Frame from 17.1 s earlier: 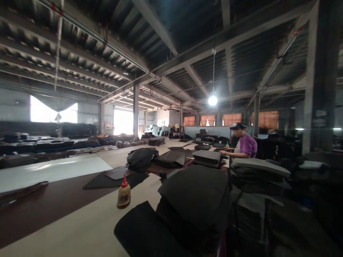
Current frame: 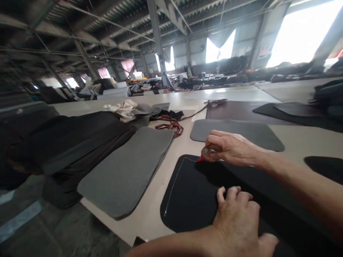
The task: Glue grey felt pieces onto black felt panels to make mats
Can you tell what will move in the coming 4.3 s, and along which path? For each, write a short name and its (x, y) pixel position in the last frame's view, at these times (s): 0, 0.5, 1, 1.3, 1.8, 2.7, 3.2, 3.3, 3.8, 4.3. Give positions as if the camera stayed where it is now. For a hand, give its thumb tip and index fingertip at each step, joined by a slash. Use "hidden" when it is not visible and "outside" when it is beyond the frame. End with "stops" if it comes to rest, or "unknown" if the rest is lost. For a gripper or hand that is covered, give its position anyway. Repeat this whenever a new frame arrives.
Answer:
glue bottle with red nozzle: (211, 153) (283, 162) outside outside outside hidden outside outside (211, 228) (208, 204)
left hand: (284, 246)/(263, 211) (261, 227)/(258, 207) (252, 219)/(247, 199) (232, 203)/(221, 178) (233, 203)/(219, 178) (225, 194)/(216, 177) (211, 174)/(215, 170) stops
right hand: (210, 153)/(211, 151) (280, 161)/(283, 159) outside outside outside unknown

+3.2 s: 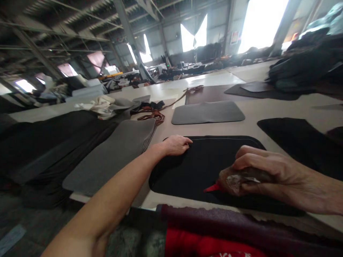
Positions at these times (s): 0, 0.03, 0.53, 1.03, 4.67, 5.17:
glue bottle with red nozzle: (237, 181) (233, 181) (183, 175) (181, 162) (256, 103) (256, 103)
narrow black felt strip: (303, 141) (303, 141) hidden hidden (316, 159) (318, 153)
right hand: (240, 185)/(235, 181) (235, 184)/(231, 181) (183, 178)/(182, 173) (184, 164)/(179, 158) (310, 141)/(307, 142) (318, 137)/(315, 139)

